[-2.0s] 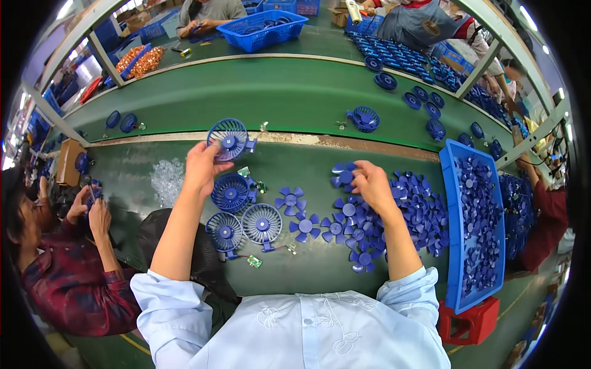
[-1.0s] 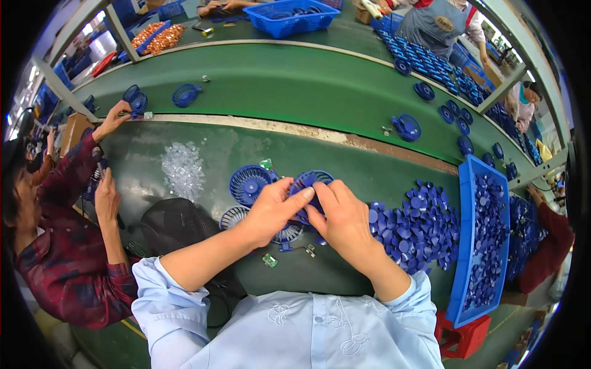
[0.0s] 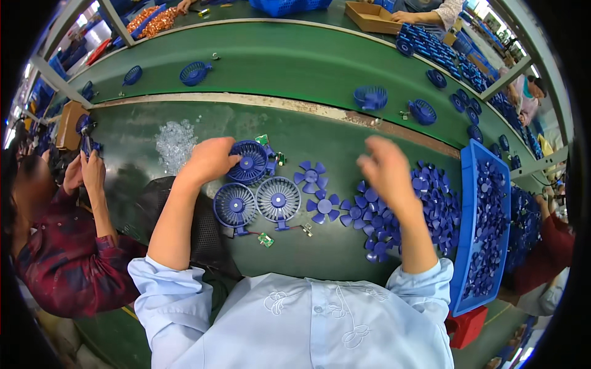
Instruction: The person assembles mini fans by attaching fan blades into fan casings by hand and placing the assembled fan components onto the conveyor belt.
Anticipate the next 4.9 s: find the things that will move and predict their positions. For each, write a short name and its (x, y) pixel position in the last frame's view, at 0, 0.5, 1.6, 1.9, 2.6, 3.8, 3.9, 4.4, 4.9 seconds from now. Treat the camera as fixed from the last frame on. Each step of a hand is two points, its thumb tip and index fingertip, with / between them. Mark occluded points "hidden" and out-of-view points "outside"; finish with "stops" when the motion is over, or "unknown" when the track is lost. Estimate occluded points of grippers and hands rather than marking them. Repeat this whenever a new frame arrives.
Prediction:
blue fan casing: (247, 161) (275, 140) (310, 187) (333, 161) (407, 102) stops
blue fan casing: hidden hidden (291, 131) (291, 131) (281, 131) (291, 164) (299, 167) (327, 177) (362, 96)
blue fan blade: (323, 207) (329, 207) (308, 187) (329, 161) hidden hidden hidden hidden hidden
blue fan blade: (310, 176) (310, 176) hidden hidden (317, 167) (307, 160) (295, 168) (317, 176) (357, 98)
left hand: (238, 151)/(230, 141) (261, 126)/(264, 133) (306, 193)/(305, 172) (308, 175)/(304, 151) (269, 116)/(265, 111) (279, 139)/(292, 152) (286, 148)/(295, 159) (310, 178)/(308, 164) (318, 87)/(305, 81)
right hand: (363, 162)/(368, 142) (333, 215)/(338, 202) (309, 200)/(317, 177) (338, 163)/(346, 153) (316, 184)/(317, 172) (314, 179)/(319, 155) (299, 182)/(299, 159) (316, 187)/(317, 173) (368, 109)/(360, 114)

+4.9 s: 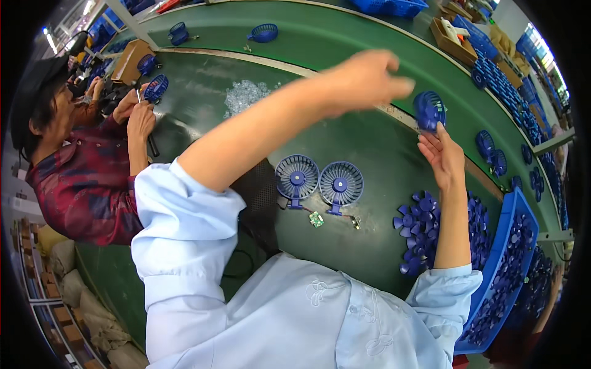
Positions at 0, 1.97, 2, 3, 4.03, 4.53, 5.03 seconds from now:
blue fan casing: (429, 111) (507, 146) stops
blue fan casing: (264, 33) (264, 33) (264, 33) (394, 138) (370, 129) (369, 132) (372, 128)
blue fan blade: hidden (437, 205) (437, 205) (437, 205) (437, 205) (431, 197) (421, 195)
left hand: (409, 90)/(394, 81) (388, 116)/(388, 106) (387, 109)/(385, 100) (374, 161)/(379, 147) (375, 166)/(383, 158) (361, 128)/(360, 111) (367, 106)/(362, 106)
right hand: (438, 125)/(429, 127) (348, 234)/(347, 225) (348, 235)/(346, 225) (334, 229)/(336, 221) (346, 236)/(344, 217) (426, 207)/(431, 197) (424, 199)/(429, 192)

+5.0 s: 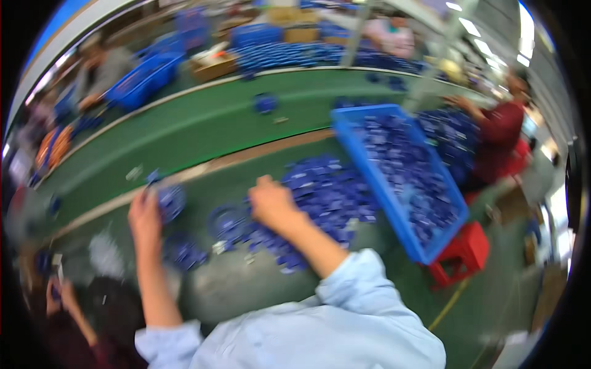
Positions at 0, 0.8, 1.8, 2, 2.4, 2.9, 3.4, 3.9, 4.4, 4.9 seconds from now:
blue fan casing: (228, 224) (228, 224) (228, 224) (228, 224) (219, 238) (165, 224) (167, 228) (174, 235) (184, 201) (168, 141)
blue fan casing: (168, 203) (213, 229) (194, 141) stops
blue fan blade: (239, 212) (209, 227) hidden hidden hidden hidden hidden hidden hidden hidden
blue fan blade: hidden hidden hidden hidden (267, 246) (240, 209) (216, 210) (210, 227) (207, 197) hidden
left hand: (158, 190)/(160, 191) (200, 229)/(204, 226) (223, 235)/(208, 218) (223, 233)/(203, 225) (215, 229)/(212, 223) (171, 219)/(189, 215) (178, 218)/(191, 217) (201, 225)/(203, 220) (185, 220)/(177, 210) (175, 225)/(164, 216)
right hand: (265, 205)/(264, 197) (213, 241)/(213, 229) (253, 162)/(257, 157) (269, 207)/(265, 189) (261, 202)/(256, 192) (252, 210)/(244, 196) (219, 218)/(214, 198) (215, 226)/(204, 201) (212, 195)/(222, 192) (264, 260)/(244, 248)

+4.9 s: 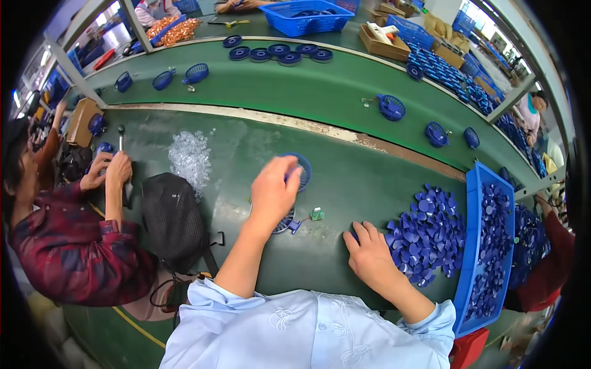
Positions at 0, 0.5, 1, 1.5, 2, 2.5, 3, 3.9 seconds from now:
blue fan casing: (295, 173) (300, 164) (296, 160) (327, 183) (328, 190) (335, 195) (339, 196) (342, 191)
blue fan blade: (358, 236) (372, 201) (362, 218) (329, 192) (321, 189) (324, 192) (329, 192) (337, 190)
left hand: (298, 175)/(290, 160) (285, 161)/(280, 155) (290, 159)/(308, 157) (313, 171)/(324, 174) (321, 188)/(322, 176) (323, 190)/(321, 178) (325, 197)/(326, 186) (327, 192)/(326, 180)
right hand: (357, 254)/(350, 234) (381, 197)/(378, 183) (368, 229)/(365, 211) (344, 209)/(347, 184) (336, 198)/(350, 168) (335, 202)/(348, 179) (332, 211)/(337, 193) (351, 189)/(355, 187)

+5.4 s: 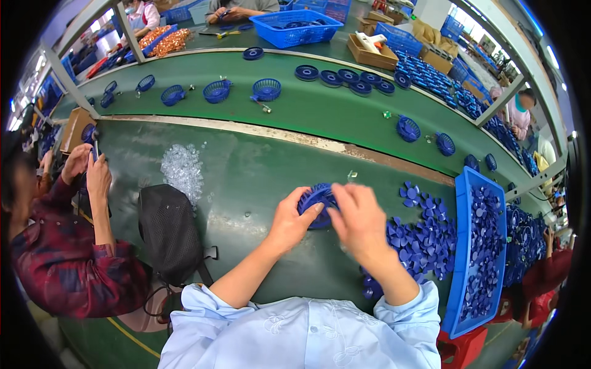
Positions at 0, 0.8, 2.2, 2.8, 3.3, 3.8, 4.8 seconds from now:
blue fan casing: (319, 205) (396, 123) stops
blue fan casing: (267, 89) (267, 89) (338, 196) (311, 196) (309, 199) (324, 199) (397, 138)
blue fan blade: (411, 194) (411, 194) (411, 194) (404, 194) (399, 203) (323, 204) hidden
left hand: (320, 206)/(317, 195) (310, 191)/(309, 184) (309, 193)/(316, 194) (311, 194)/(318, 188) (313, 192)/(320, 186) (315, 188)/(323, 193) (308, 192)/(310, 189)
right hand: (331, 215)/(332, 188) (389, 131)/(399, 123) (338, 227)/(330, 216) (399, 200)/(407, 189) (398, 207)/(403, 197) (323, 213)/(327, 195) (399, 163)/(398, 162)

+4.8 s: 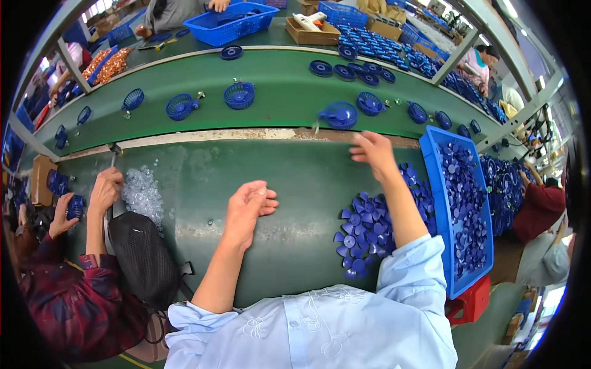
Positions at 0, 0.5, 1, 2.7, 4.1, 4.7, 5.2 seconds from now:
blue fan casing: (239, 95) (239, 95) (233, 97) (225, 196) (242, 205) (249, 196) (286, 202)
blue fan blade: hidden (370, 168) (316, 204) (321, 206) (282, 198) (273, 196) (281, 203)
left hand: (264, 189)/(266, 185) (276, 195)/(279, 192) (276, 196)/(273, 192) (235, 189)/(225, 183) (283, 194)/(283, 189) (272, 193)/(270, 184) (280, 198)/(278, 192)
right hand: (354, 139)/(354, 139) (375, 171)/(377, 158) (265, 111)/(261, 100) (329, 211)/(326, 195) (288, 208)/(286, 191) (286, 202)/(287, 183) (286, 209)/(291, 204)

